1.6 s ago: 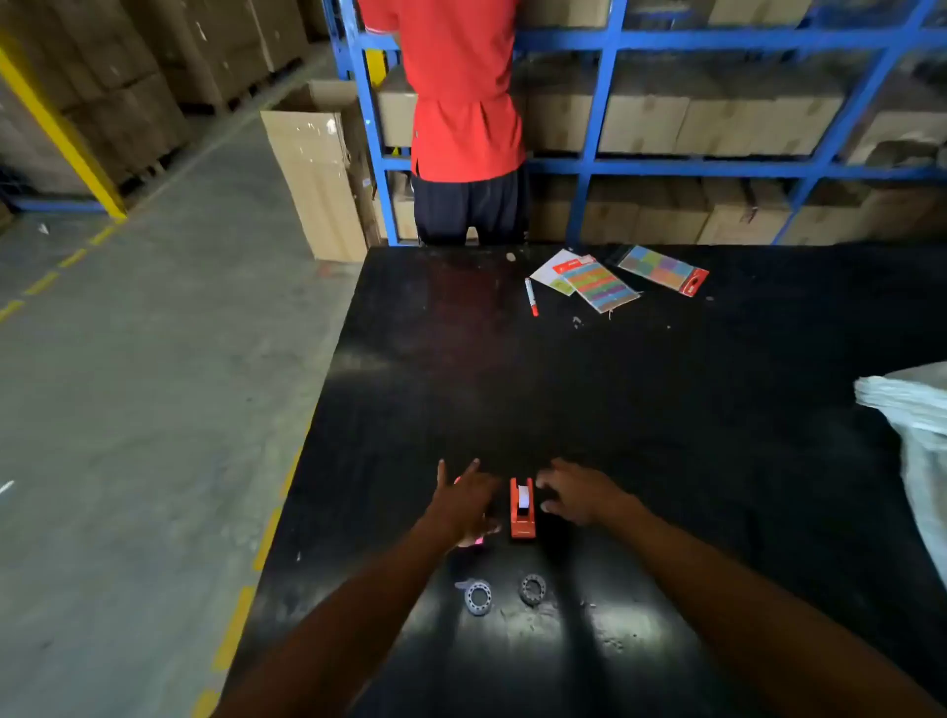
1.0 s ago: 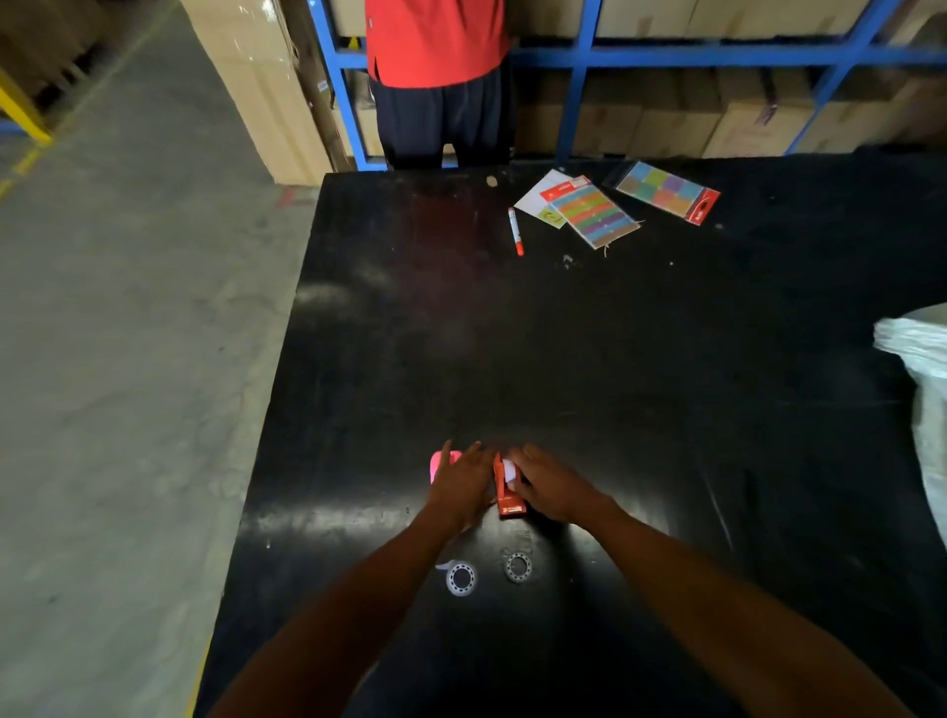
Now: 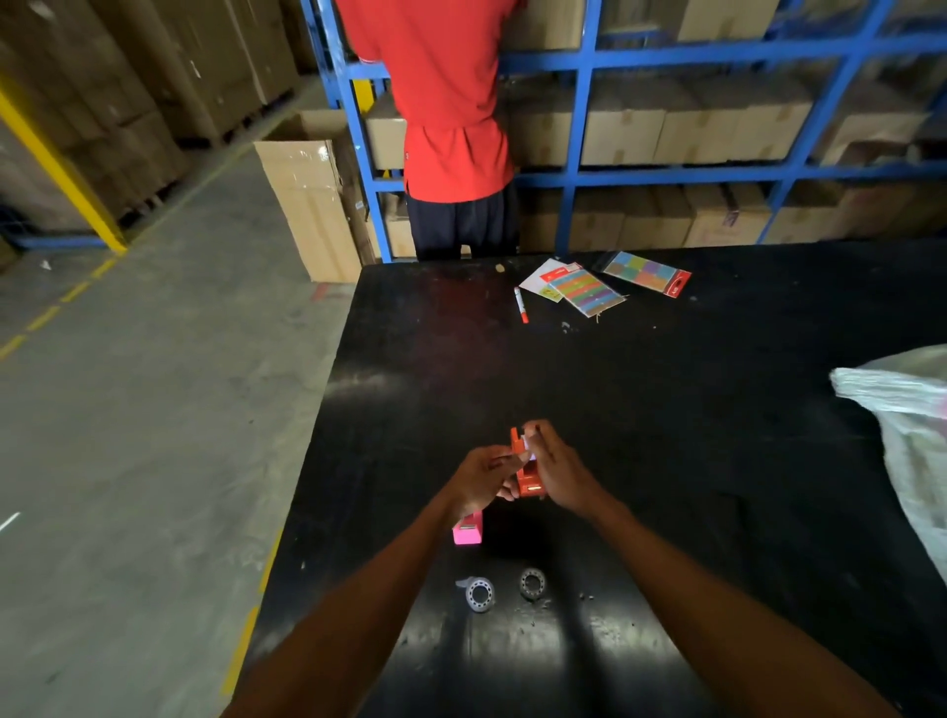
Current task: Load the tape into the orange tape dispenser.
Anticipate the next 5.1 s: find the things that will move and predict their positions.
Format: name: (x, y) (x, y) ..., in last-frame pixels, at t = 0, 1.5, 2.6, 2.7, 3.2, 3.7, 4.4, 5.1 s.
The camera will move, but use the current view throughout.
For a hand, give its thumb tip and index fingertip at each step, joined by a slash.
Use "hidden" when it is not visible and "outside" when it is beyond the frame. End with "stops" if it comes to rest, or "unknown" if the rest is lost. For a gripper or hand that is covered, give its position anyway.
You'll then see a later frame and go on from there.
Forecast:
orange tape dispenser body: (528, 466) (562, 497) (616, 535) (609, 536) (573, 562) (576, 581) (598, 576) (580, 542)
orange tape dispenser side cover: (516, 452) (511, 505) stops
clear tape roll: (531, 583) (531, 583) (531, 583) (567, 553) (534, 579) (550, 598) (567, 564) (563, 538)
white used tape roll: (527, 449) (556, 483) hidden hidden (565, 564) stops
left hand: (527, 455)/(530, 470) (540, 465)/(547, 465) (578, 583)/(573, 542) (565, 562)/(563, 537) (530, 588)/(529, 569) (550, 615)/(556, 582) (567, 588)/(564, 561) (555, 555)/(552, 533)
right hand: (531, 429)/(522, 440) (569, 465)/(552, 465) (623, 503)/(610, 503) (614, 504)/(602, 507) (575, 524)/(564, 532) (579, 545)/(566, 549) (603, 541)/(587, 542) (578, 504)/(565, 508)

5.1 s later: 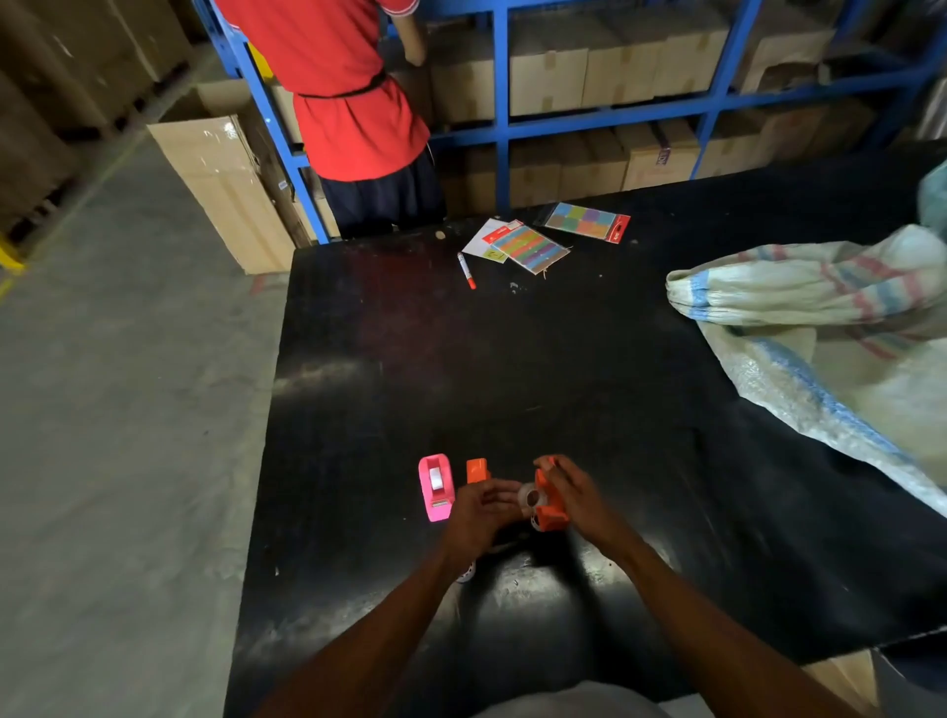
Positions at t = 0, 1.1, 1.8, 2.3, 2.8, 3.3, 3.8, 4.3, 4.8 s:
orange tape dispenser body: (549, 499) (540, 488) (537, 482) (544, 476) (541, 458) (534, 456) (520, 452) (515, 444) (495, 439)
orange tape dispenser side cover: (476, 472) (476, 472) (483, 480) (487, 470) (515, 451) (513, 453) (503, 450) (502, 441) (480, 437)
clear tape roll: (531, 499) (545, 450) (569, 377) (590, 304) (572, 328) (552, 378) (527, 401) (524, 397) (490, 399)
left hand: (527, 516)/(521, 495) (519, 476)/(509, 455) (484, 460)/(480, 457) (493, 479)/(474, 474) (520, 450)/(520, 439) (516, 447)/(509, 428) (509, 442)/(499, 424) (506, 441)/(500, 415) (472, 408)/(508, 419)
right hand: (543, 463)/(531, 468) (541, 451)/(522, 455) (539, 447)/(521, 454) (547, 442)/(526, 443) (542, 426)/(526, 429) (536, 422)/(519, 425) (522, 420)/(504, 423) (521, 409)/(501, 414) (500, 400)/(485, 398)

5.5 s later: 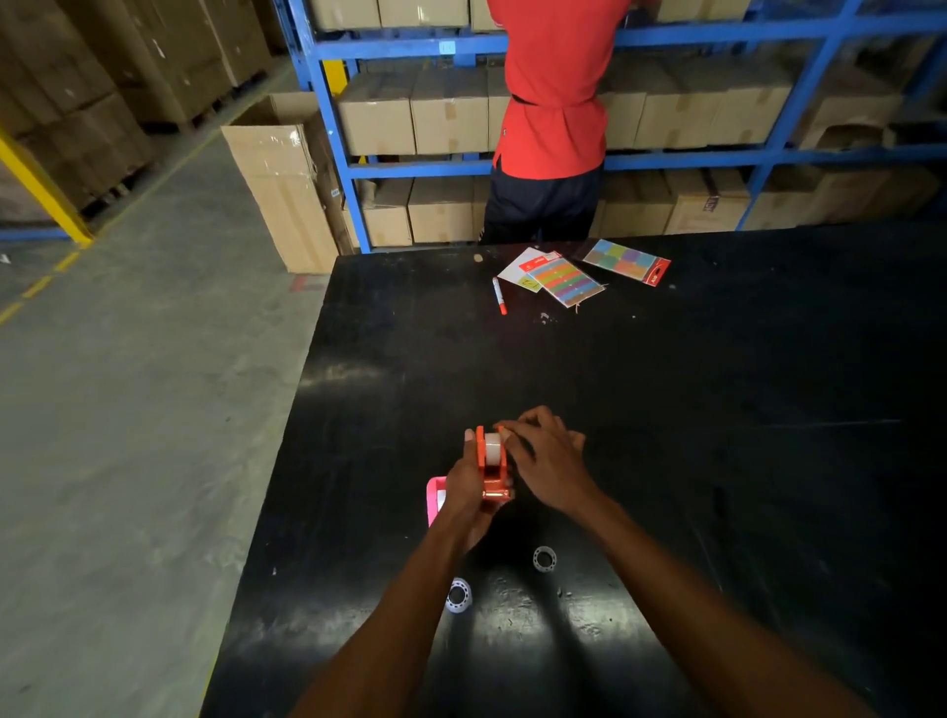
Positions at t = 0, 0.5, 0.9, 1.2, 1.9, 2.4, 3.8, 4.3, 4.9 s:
orange tape dispenser body: (496, 468) (477, 461) (480, 461) (477, 467) (469, 476) (470, 478) (471, 462) (494, 469) (513, 496)
orange tape dispenser side cover: (481, 462) (464, 456) (467, 458) (465, 464) (457, 475) (455, 472) (456, 458) (479, 466) (500, 493)
clear tape roll: (493, 449) (474, 441) (478, 443) (477, 447) (467, 460) (467, 456) (466, 440) (488, 451) (509, 481)
left hand: (474, 433)/(507, 453) (459, 439)/(494, 452) (461, 440)/(495, 450) (462, 441)/(490, 450) (449, 449)/(479, 458) (454, 434)/(475, 454) (447, 432)/(473, 445) (466, 434)/(522, 458) (502, 506)/(513, 501)
right hand: (508, 435)/(499, 427) (477, 490)/(473, 468) (474, 486)/(472, 479) (475, 482)/(474, 478) (461, 503)/(464, 498) (479, 452)/(478, 445) (478, 502)/(478, 497) (512, 474)/(505, 459) (516, 495)/(511, 489)

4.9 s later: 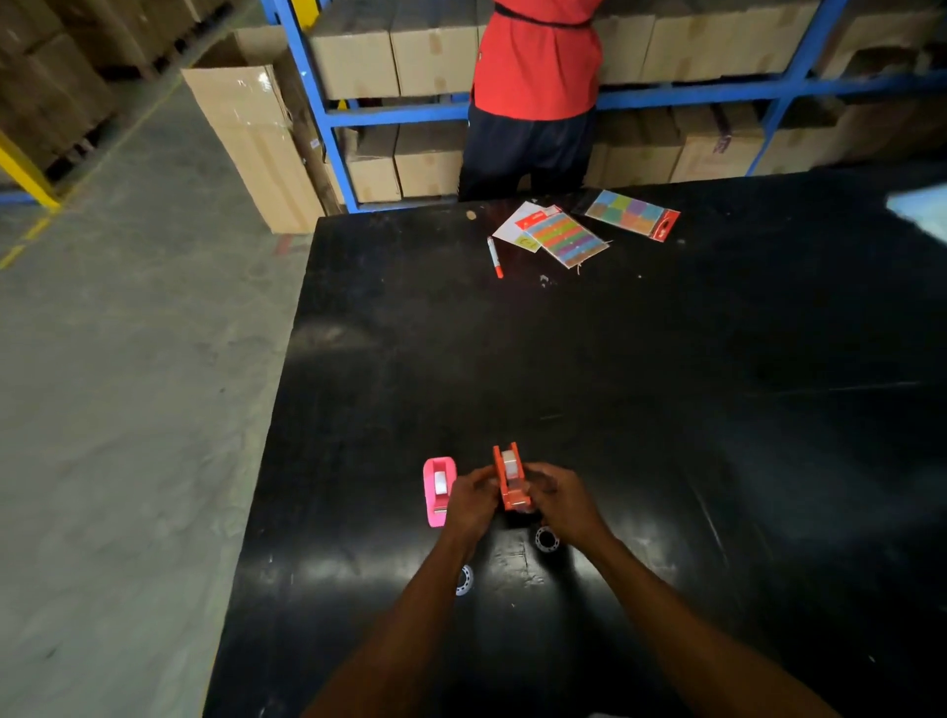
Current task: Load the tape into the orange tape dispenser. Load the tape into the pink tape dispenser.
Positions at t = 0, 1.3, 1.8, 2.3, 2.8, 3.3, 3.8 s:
white used tape roll: (441, 483) hidden (438, 482) (441, 481) (445, 482) (446, 515) (434, 520)
left hand: (502, 489)/(513, 483) (452, 492)/(456, 467) (443, 532)/(420, 460) (451, 526)/(428, 459) (438, 528)/(412, 455) (439, 522)/(444, 517) (422, 536)/(428, 533)
right hand: (517, 481)/(512, 473) (536, 463)/(531, 473) (445, 493)/(441, 467) (441, 485)/(444, 467) (447, 486)/(448, 474) (444, 521)/(451, 526) (421, 542)/(430, 518)

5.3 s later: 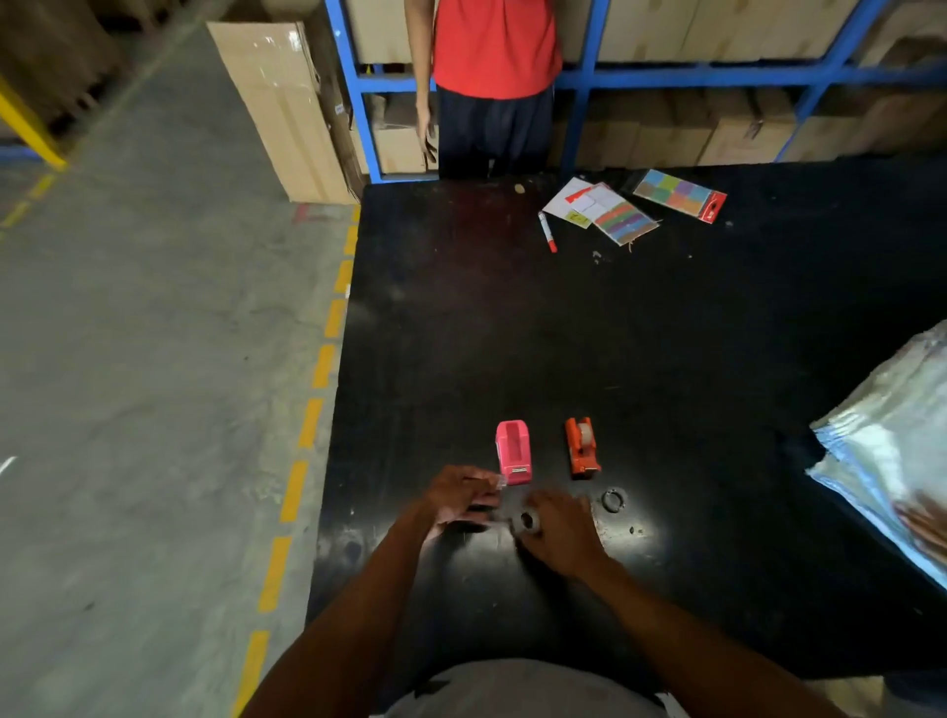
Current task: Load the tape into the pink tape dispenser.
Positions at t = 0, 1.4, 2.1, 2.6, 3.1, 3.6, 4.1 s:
clear tape roll: (528, 521) (522, 449) (518, 445) stops
left hand: (496, 485)/(503, 487) (502, 467)/(500, 458) (514, 453)/(508, 428) stops
right hand: (519, 532)/(523, 504) (525, 461)/(520, 441) (520, 449)/(516, 426) (520, 445)/(519, 430) (513, 447)/(516, 426) (520, 437)/(521, 440) (526, 481)/(526, 481)

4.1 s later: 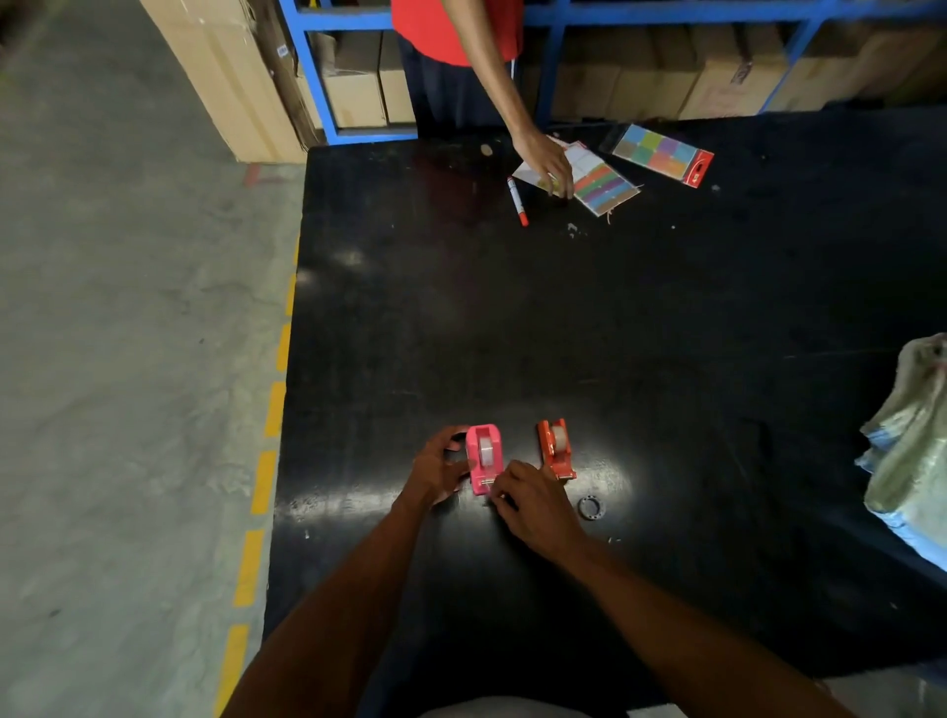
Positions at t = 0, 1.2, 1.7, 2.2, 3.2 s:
white used tape roll: (589, 508) (589, 508) (592, 510) (559, 538) (437, 461)
white used tape roll: hidden hidden (539, 533) (509, 544) (415, 465)
left hand: (478, 465)/(471, 434) (476, 464)/(465, 429) (547, 526)/(546, 501) (524, 555)/(528, 533) (414, 471)/(411, 453)
right hand: (495, 498)/(495, 497) (511, 511)/(504, 497) (598, 515)/(600, 505) (553, 550)/(555, 529) (445, 463)/(438, 449)

